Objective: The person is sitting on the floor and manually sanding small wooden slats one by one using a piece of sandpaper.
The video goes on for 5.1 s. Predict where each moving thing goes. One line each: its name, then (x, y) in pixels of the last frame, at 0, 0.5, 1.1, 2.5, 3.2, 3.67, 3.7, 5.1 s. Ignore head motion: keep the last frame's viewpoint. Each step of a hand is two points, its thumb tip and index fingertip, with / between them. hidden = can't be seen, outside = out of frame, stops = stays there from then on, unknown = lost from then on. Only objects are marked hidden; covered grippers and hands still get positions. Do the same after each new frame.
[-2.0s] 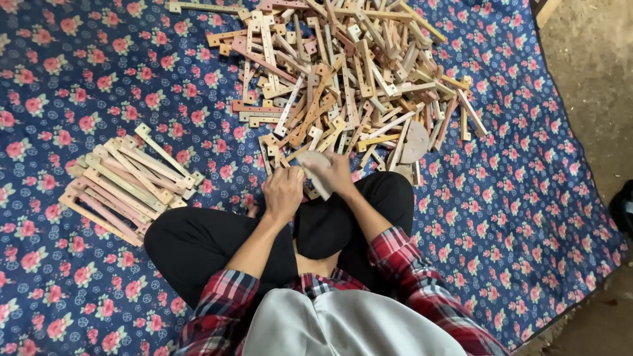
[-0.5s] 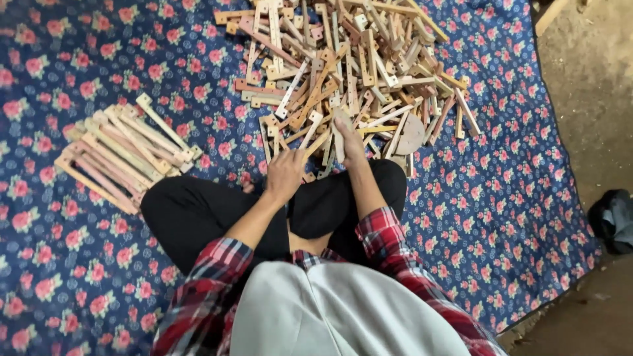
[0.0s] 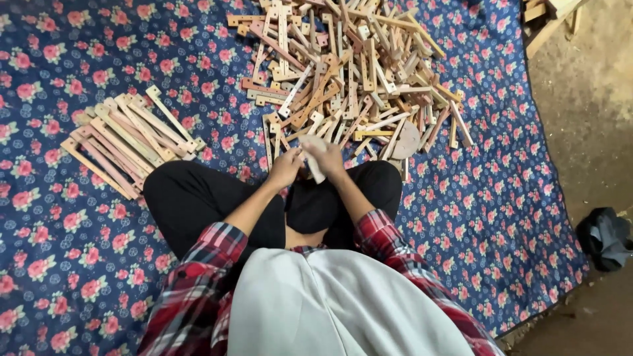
grey sandpaper piece: (314, 155) (324, 139) (306, 159) (314, 152) (319, 143) (303, 154) stops
left hand: (301, 161)/(303, 153) (295, 154)/(300, 163) (294, 151)/(295, 160) (296, 153)/(300, 164) (296, 153)/(300, 168) (291, 152)/(296, 163) (291, 152)/(296, 162) (291, 150)/(292, 153)
right hand: (302, 147)/(310, 150) (320, 127)/(327, 132) (298, 149)/(307, 146) (310, 139)/(314, 144) (314, 129)/(319, 138) (299, 143)/(309, 145) (296, 145)/(307, 147) (297, 140)/(304, 142)

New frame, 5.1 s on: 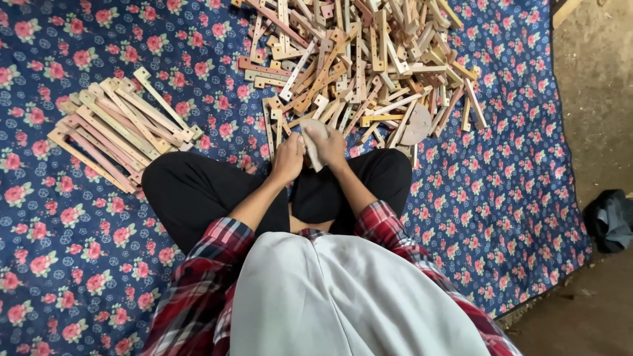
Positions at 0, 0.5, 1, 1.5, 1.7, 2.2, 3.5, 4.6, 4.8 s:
grey sandpaper piece: (312, 141) (325, 135) (337, 122) (338, 119) (338, 122) (341, 118) (339, 119) (360, 124) (337, 137)
light wooden slat: (302, 141) (311, 131) (316, 125) (318, 125) (318, 125) (320, 125) (319, 123) (316, 108) (315, 81)
left hand: (300, 140)/(301, 142) (303, 143)/(302, 137) (303, 146)/(303, 134) (300, 144)/(303, 135) (302, 146)/(303, 134) (301, 143)/(302, 135) (302, 143)/(302, 133) (299, 106)/(303, 92) (313, 111)/(307, 104)
right hand: (306, 129)/(313, 130) (320, 122)/(327, 131) (336, 103)/(341, 113) (342, 99)/(351, 112) (343, 98)/(348, 112) (350, 101)/(355, 114) (342, 102)/(349, 113) (353, 110)/(355, 118) (345, 116)/(341, 126)

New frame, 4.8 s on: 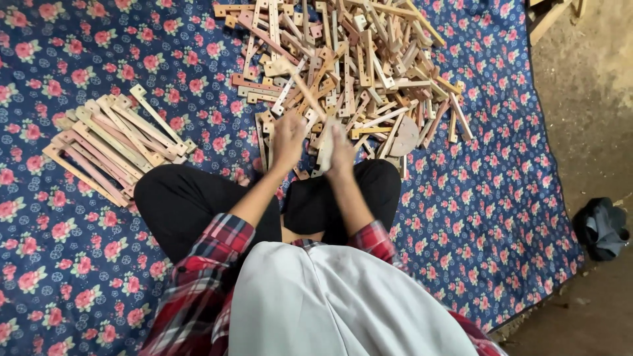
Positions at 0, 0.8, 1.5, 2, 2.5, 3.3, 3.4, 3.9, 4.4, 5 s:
grey sandpaper piece: (327, 145) (312, 157) (309, 161) (325, 134) (330, 133) (329, 131) (334, 127) (315, 138) (314, 144) (308, 146)
light wooden slat: (306, 92) (298, 161) (295, 163) (305, 152) (308, 152) (307, 150) (309, 147) (300, 151) (300, 154) (296, 155)
left hand: (305, 119)/(299, 113) (297, 169)/(300, 153) (294, 170)/(296, 164) (296, 171)/(298, 161) (297, 173)/(298, 163) (295, 166)/(298, 156) stops
right hand: (335, 125)/(332, 135) (304, 144)/(309, 148) (298, 150)/(309, 157) (323, 117)/(328, 130) (324, 118)/(331, 128) (325, 120)/(331, 125) (327, 112)/(334, 117) (311, 126)/(317, 130) (305, 133)/(314, 135) (303, 132)/(311, 134)

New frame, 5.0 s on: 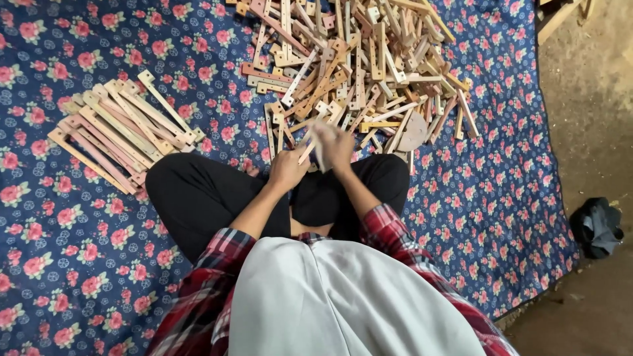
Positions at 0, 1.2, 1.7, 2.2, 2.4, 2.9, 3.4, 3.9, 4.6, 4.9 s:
grey sandpaper piece: (319, 141) (333, 136) (336, 132) (347, 121) (338, 133) (349, 120) (322, 145) (338, 129) (322, 149) (341, 124)
light wooden slat: (308, 150) (314, 148) (316, 145) (320, 141) (316, 143) (320, 141) (307, 144) (315, 142) (308, 146) (318, 138)
left hand: (305, 159)/(306, 152) (307, 161)/(309, 157) (306, 160)/(309, 154) (307, 162)/(308, 151) (306, 161)/(307, 151) (307, 164)/(307, 152) (301, 148)/(304, 163) (304, 151)/(309, 168) stops
right hand: (315, 127)/(323, 129) (326, 124)/(334, 131) (330, 120)/(343, 131) (341, 105)/(353, 120) (332, 122)/(344, 130) (348, 106)/(361, 110) (316, 134)/(324, 134) (328, 113)/(338, 122) (315, 135)/(323, 139) (337, 105)/(346, 116)

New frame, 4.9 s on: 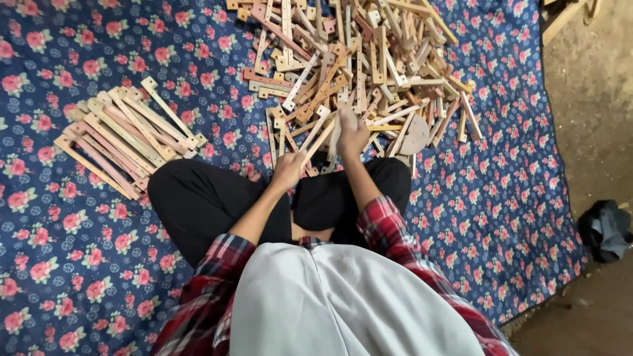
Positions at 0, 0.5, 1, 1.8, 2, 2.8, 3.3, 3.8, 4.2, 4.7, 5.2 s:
grey sandpaper piece: (341, 128) (333, 138) (372, 118) (329, 137) (319, 154) (324, 148) (334, 136) (342, 130) (339, 132) stops
light wooden slat: (318, 141) (315, 144) (315, 140) (312, 145) (306, 152) (310, 143) (316, 141) (322, 142) stops
left hand: (305, 154)/(310, 171) (304, 155)/(310, 170) (306, 152)/(312, 164) (303, 149)/(310, 145) (301, 148)/(307, 146) (305, 147)/(306, 147) (308, 151)/(310, 150) stops
right hand: (337, 109)/(346, 119) (326, 125)/(336, 132) (384, 98)/(384, 106) (323, 124)/(335, 133) (310, 141)/(322, 147) (318, 134)/(331, 147) (331, 118)/(343, 129) (344, 112)/(353, 122) (339, 113)/(351, 124) (343, 117)/(348, 133) (346, 118)/(349, 134)

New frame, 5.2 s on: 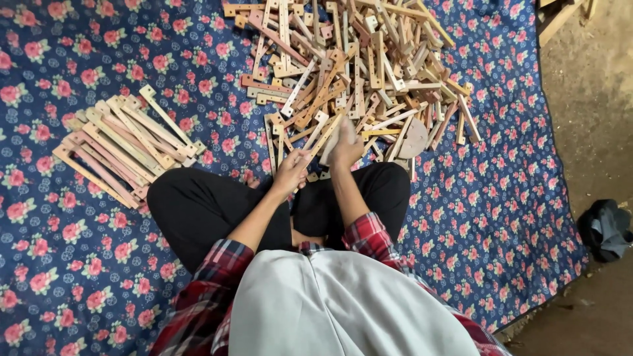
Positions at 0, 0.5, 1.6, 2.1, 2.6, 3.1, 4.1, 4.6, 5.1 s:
grey sandpaper piece: (336, 139) (341, 137) (314, 162) (330, 140) (319, 154) (327, 151) (326, 151) (328, 146) (326, 155)
light wooden slat: (319, 143) (321, 144) (305, 152) (310, 146) (306, 153) (309, 149) (310, 147) (307, 142) (283, 134)
left hand: (310, 156)/(311, 154) (311, 159)/(313, 157) (293, 143)/(304, 152) (303, 152)/(306, 154) (301, 150)/(305, 154) (302, 150)/(305, 154) (302, 152)/(303, 156) (299, 154)/(302, 154) (280, 143)/(282, 142)
right hand: (343, 120)/(346, 136) (347, 118)/(349, 134) (303, 152)/(318, 159) (327, 129)/(339, 141) (309, 143)/(322, 148) (321, 138)/(329, 146) (317, 141)/(327, 148) (324, 147)/(328, 146) (279, 138)/(282, 138)

